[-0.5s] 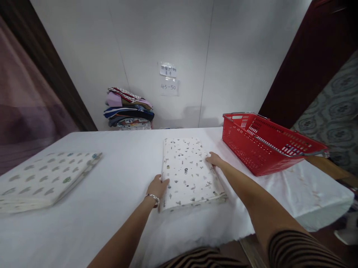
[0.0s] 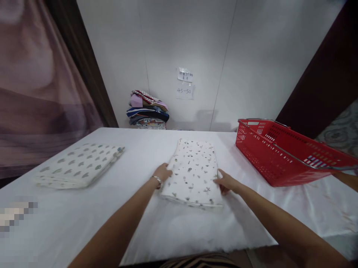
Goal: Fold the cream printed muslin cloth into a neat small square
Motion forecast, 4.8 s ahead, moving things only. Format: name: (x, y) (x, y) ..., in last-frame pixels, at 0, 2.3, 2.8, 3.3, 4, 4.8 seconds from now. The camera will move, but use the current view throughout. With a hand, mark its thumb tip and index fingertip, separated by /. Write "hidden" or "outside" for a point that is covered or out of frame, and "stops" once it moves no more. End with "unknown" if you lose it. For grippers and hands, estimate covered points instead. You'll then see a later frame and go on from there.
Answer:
cream muslin cloth with small prints: (194, 170) (183, 169) (181, 172) stops
left hand: (169, 174)/(169, 168) (146, 175)/(139, 171) (136, 183)/(131, 179) (131, 197)/(127, 189) (133, 195)/(130, 187) (132, 196)/(130, 187)
right hand: (213, 181)/(218, 170) (218, 176)/(221, 174) (220, 182)/(221, 175) (168, 194)/(162, 194) (138, 189)/(139, 192) (137, 192)/(138, 192)

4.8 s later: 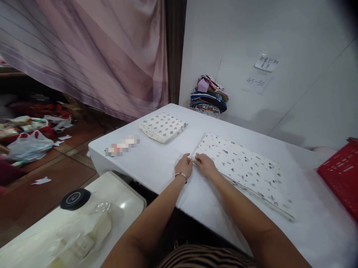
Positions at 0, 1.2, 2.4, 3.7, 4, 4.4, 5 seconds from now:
cream muslin cloth with small prints: (242, 167) (242, 167) (241, 165) (231, 158) (236, 160) stops
right hand: (195, 161)/(195, 162) (194, 163)/(195, 162) (197, 157)/(197, 158) (281, 204)/(272, 190) (294, 211)/(287, 199) (300, 210)/(296, 211) (290, 206)/(300, 216)

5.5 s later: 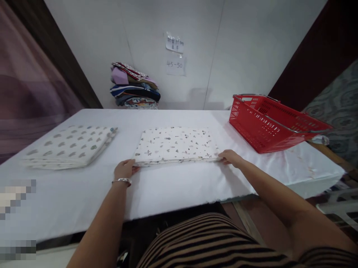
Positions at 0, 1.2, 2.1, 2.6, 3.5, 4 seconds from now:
cream muslin cloth with small prints: (176, 145) (179, 90) (181, 148) (185, 147) stops
left hand: (135, 160)/(133, 161) (125, 79)/(129, 80) (137, 169)/(134, 168) (164, 147)/(160, 140) (188, 138)/(186, 133) (190, 138)/(185, 132)
right hand: (218, 156)/(220, 156) (223, 94)/(225, 90) (222, 160)/(221, 160) (214, 133)/(212, 134) (208, 127)/(209, 127) (200, 129)/(200, 125)

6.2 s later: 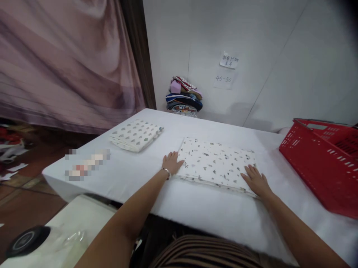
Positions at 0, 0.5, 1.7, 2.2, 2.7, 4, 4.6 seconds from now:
left hand: (183, 161)/(178, 153) (183, 174)/(183, 168) (198, 178)/(200, 175) (198, 178)/(202, 179) (197, 174)/(203, 171) (202, 181)/(202, 180) (202, 178)/(201, 178)
right hand: (243, 174)/(245, 167) (226, 186)/(222, 176) (221, 182)/(218, 180) (224, 184)/(219, 184) (219, 183)/(216, 181) stops

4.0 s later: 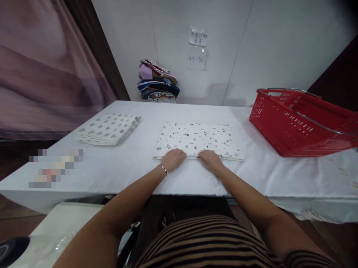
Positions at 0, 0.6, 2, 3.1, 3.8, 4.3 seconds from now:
left hand: (185, 158)/(185, 157) (184, 155)/(184, 155) (183, 155)/(184, 156) (156, 154)/(162, 149) (155, 153)/(161, 150) (154, 160)/(160, 154)

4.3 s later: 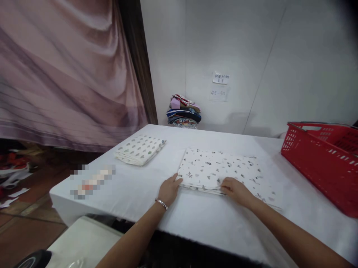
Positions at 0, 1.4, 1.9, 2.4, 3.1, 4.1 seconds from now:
cream muslin cloth with small prints: (222, 170) (205, 176) (205, 177) (205, 175) (217, 169) (223, 172)
left hand: (175, 186)/(182, 180) (177, 188)/(183, 184) (177, 188)/(183, 182) (176, 187)/(182, 177) (178, 182)/(177, 180) (175, 181)/(174, 181)
right hand: (222, 187)/(222, 193) (188, 151)/(189, 150) (188, 150)/(189, 149) (188, 149)/(190, 150) (183, 180)/(182, 177) (180, 180)/(180, 182)

